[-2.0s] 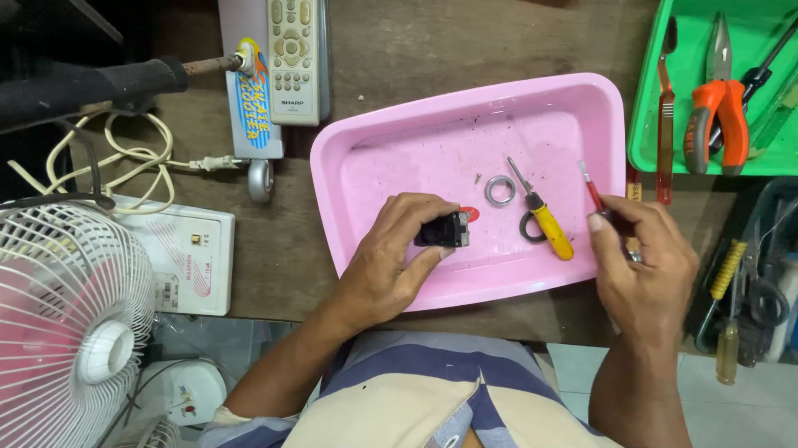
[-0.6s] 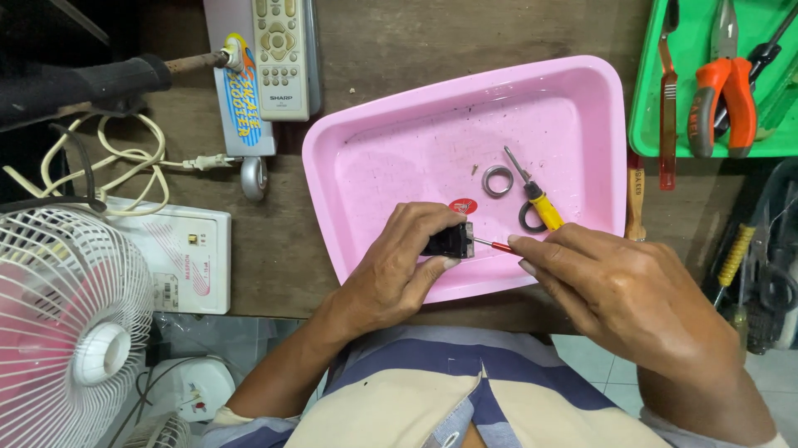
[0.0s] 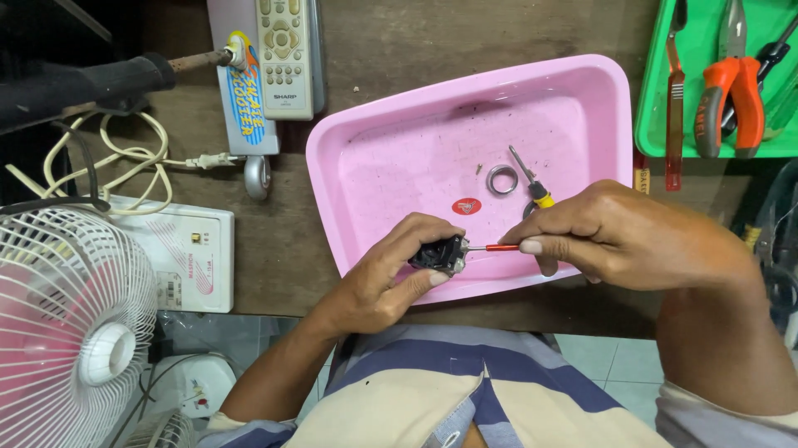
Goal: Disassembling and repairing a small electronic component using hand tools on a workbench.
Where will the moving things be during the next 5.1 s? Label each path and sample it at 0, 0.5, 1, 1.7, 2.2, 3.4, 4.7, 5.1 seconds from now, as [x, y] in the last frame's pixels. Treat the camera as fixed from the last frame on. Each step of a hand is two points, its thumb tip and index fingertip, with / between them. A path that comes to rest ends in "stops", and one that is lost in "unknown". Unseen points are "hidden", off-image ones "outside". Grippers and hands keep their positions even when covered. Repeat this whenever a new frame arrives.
black push-button switch body with red cap: [433, 255] [434, 253] [437, 264] [436, 264] [435, 267] [429, 264] [435, 252] [423, 234]
clear plastic contact block: [459, 255] [459, 257] [462, 269] [461, 271] [459, 273] [457, 269] [456, 263] [455, 242]
red tester screwdriver: [521, 248] [528, 249] [527, 253] [525, 253] [523, 257] [513, 261] [505, 247] [516, 234]
left hand: [440, 273]/[461, 234] [442, 273]/[464, 234] [443, 282]/[471, 246] [443, 283]/[471, 247] [441, 285]/[470, 248] [442, 288]/[459, 251] [443, 260]/[465, 242] [428, 238]/[454, 215]
right hand: [532, 248]/[508, 257] [541, 260]/[515, 241] [551, 261]/[519, 248] [567, 258]/[522, 249] [576, 261]/[519, 255] [555, 263]/[508, 251] [554, 249]/[539, 263] [523, 242]/[496, 235]

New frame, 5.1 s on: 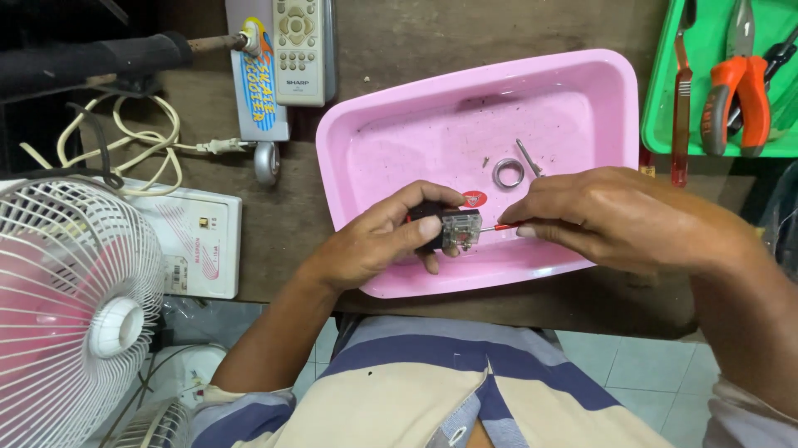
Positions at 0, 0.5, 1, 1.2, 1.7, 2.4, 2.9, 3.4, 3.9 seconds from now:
black push-button switch body with red cap: [430, 221] [404, 223] [388, 220] [392, 214] [398, 212] [403, 219] [407, 213] [414, 212] [411, 207]
clear plastic contact block: [461, 230] [440, 237] [420, 243] [423, 239] [430, 232] [434, 242] [437, 237] [444, 238] [440, 230]
red tester screwdriver: [521, 225] [499, 247] [475, 258] [477, 257] [480, 254] [479, 264] [482, 258] [484, 265] [486, 255]
left hand: [435, 224]/[461, 204] [409, 250]/[436, 214] [386, 246]/[423, 202] [397, 237]/[428, 195] [417, 242]/[416, 190] [422, 261]/[427, 198] [418, 246]/[427, 187] [421, 242]/[430, 189] [422, 234]/[430, 184]
right hand: [528, 233]/[501, 227] [503, 255]/[478, 241] [484, 264]/[455, 253] [483, 261]/[453, 249] [481, 260]/[461, 247] [485, 268]/[457, 257] [485, 261]/[461, 252] [489, 264]/[461, 269] [483, 256]/[457, 249]

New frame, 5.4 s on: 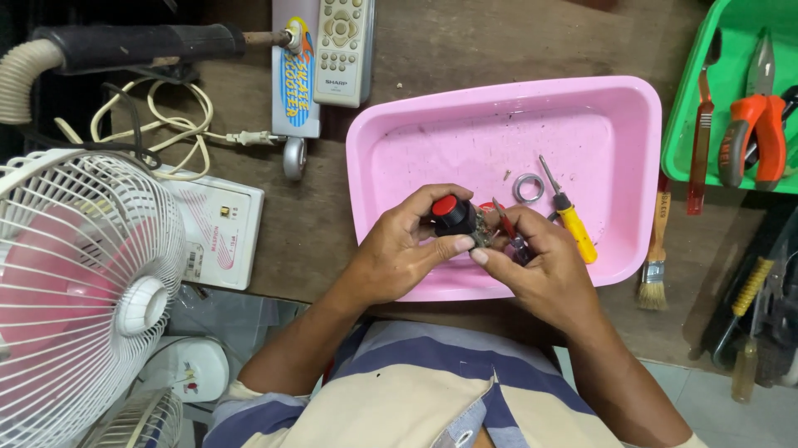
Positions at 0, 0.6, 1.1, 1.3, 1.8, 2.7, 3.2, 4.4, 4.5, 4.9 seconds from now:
black push-button switch body with red cap: [454, 217] [460, 216] [481, 221] [485, 224] [490, 224] [481, 224] [467, 230] [470, 237] [468, 237] [460, 228]
clear plastic contact block: [481, 229] [487, 230] hidden hidden hidden hidden [493, 242] [489, 242] [487, 242] [480, 229]
red tester screwdriver: [511, 233] [510, 232] [518, 221] [517, 224] [518, 226] [513, 230] [502, 228] [532, 231] [525, 229] [528, 245]
left hand: [468, 241]/[469, 194] [469, 238]/[477, 190] [476, 235]/[479, 175] [478, 241]/[481, 179] [471, 228]/[478, 186] [466, 232]/[464, 172] [487, 261]/[478, 207] [464, 249]/[488, 213] [464, 250]/[487, 214] [461, 241]/[475, 209]
right hand: [477, 254]/[485, 231] [483, 242]/[487, 239] [515, 217]/[490, 243] [521, 216]/[487, 246] [523, 203]/[487, 250] [519, 215]/[486, 258] [501, 222]/[489, 270] [498, 241]/[482, 217] [498, 237]/[479, 214] [536, 267]/[532, 232]

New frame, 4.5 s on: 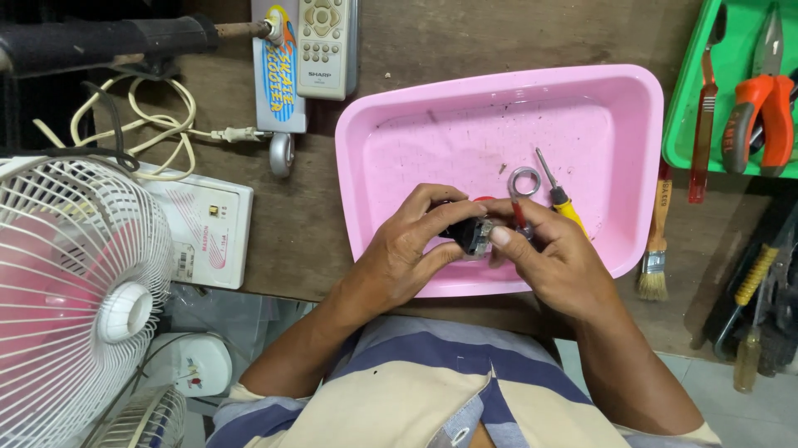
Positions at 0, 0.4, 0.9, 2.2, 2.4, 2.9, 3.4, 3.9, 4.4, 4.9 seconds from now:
black push-button switch body with red cap: [463, 231] [454, 222] [459, 226] [454, 225] [453, 224] [451, 220] [454, 224] [460, 219] [469, 230] [473, 236]
clear plastic contact block: [483, 236] [474, 224] [478, 224] [468, 222] [467, 221] [464, 218] [467, 223] [471, 221] [479, 231] [482, 236]
red tester screwdriver: [521, 221] [525, 238] [529, 247] [514, 240] [513, 239] [505, 233] [512, 230] [509, 224] [521, 244] [528, 253]
left hand: [459, 245]/[481, 208] [455, 236]/[468, 203] [456, 236]/[473, 200] [451, 225]/[461, 200] [445, 219]/[459, 198] [451, 216]/[459, 195] [447, 228]/[466, 198] [451, 215]/[472, 195] [464, 227]/[479, 208] [466, 235]/[483, 217]
right hand: [493, 231]/[474, 207] [533, 261]/[529, 224] [545, 271]/[544, 246] [533, 268]/[519, 231] [528, 266]/[516, 231] [523, 246]/[513, 228] [535, 244]/[523, 240] [540, 247]/[514, 225] [535, 257]/[520, 254] [542, 266]/[528, 257]

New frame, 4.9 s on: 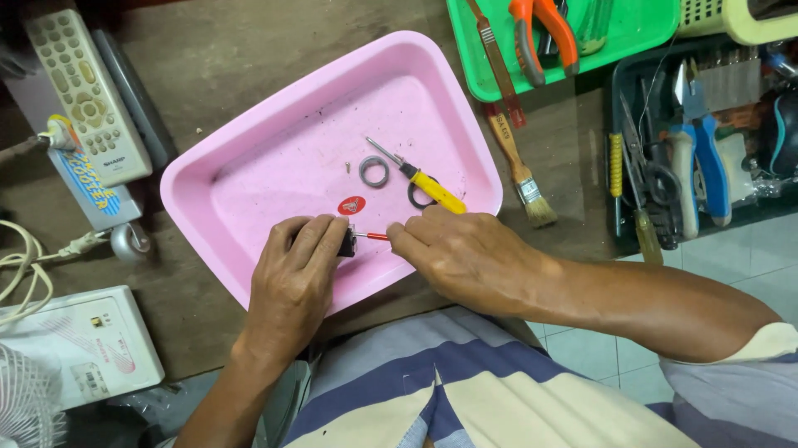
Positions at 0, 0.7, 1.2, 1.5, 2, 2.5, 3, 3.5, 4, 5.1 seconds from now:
black push-button switch body with red cap: [344, 243] [345, 244] [321, 251] [326, 251] [323, 255] [319, 258] [331, 261] [324, 257] [325, 266] [355, 257]
clear plastic contact block: [353, 239] [354, 239] [346, 246] [347, 244] [338, 244] [325, 244] [331, 246] [326, 245] [329, 253] [308, 251]
red tester screwdriver: [393, 238] [385, 237] [398, 233] [382, 230] [370, 254] [365, 253] [366, 253] [363, 248] [381, 245] [387, 242]
left hand: [339, 244]/[345, 221] [339, 241]/[350, 218] [344, 261]/[333, 223] [348, 259]/[331, 228] [336, 258]/[316, 239] [337, 263]/[315, 223] [330, 263]/[326, 240] [329, 262]/[304, 228] [324, 293]/[306, 228] [309, 273]/[311, 228]
right hand: [408, 244]/[397, 241] [406, 242]/[396, 237] [392, 252]/[389, 220] [357, 272]/[357, 237] [339, 272]/[350, 252] [342, 257]/[339, 239] [345, 260]/[338, 243] [348, 258]/[341, 237] [359, 258]/[354, 241] [362, 255]/[356, 231]

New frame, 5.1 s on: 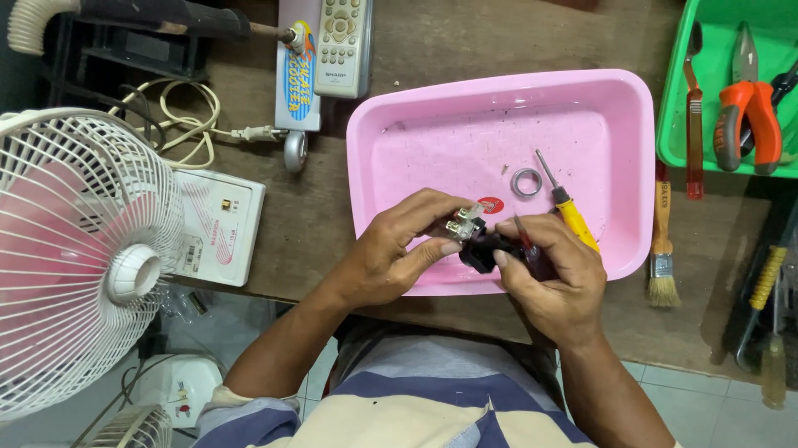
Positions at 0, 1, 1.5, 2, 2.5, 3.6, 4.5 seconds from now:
black push-button switch body with red cap: [486, 251] [463, 201] [455, 216] [422, 220] [428, 226] [474, 197] [484, 227]
clear plastic contact block: [465, 223] [451, 163] [463, 153] [466, 161] [483, 175] [547, 182] [533, 192]
red tester screwdriver: [530, 249] [515, 149] [526, 151] [701, 213] [687, 226] [702, 253] [702, 253]
left hand: [458, 243]/[477, 204] [445, 185]/[456, 158] [455, 174]/[470, 163] [447, 171]/[489, 171] [457, 189]/[499, 181] [486, 183]/[502, 141] [514, 212]/[512, 196]
right hand: [494, 252]/[501, 228] [481, 175]/[484, 169] [497, 171]/[493, 180] [704, 234]/[707, 218] [681, 236]/[693, 217] [578, 170]/[550, 158] [556, 169]/[539, 180]

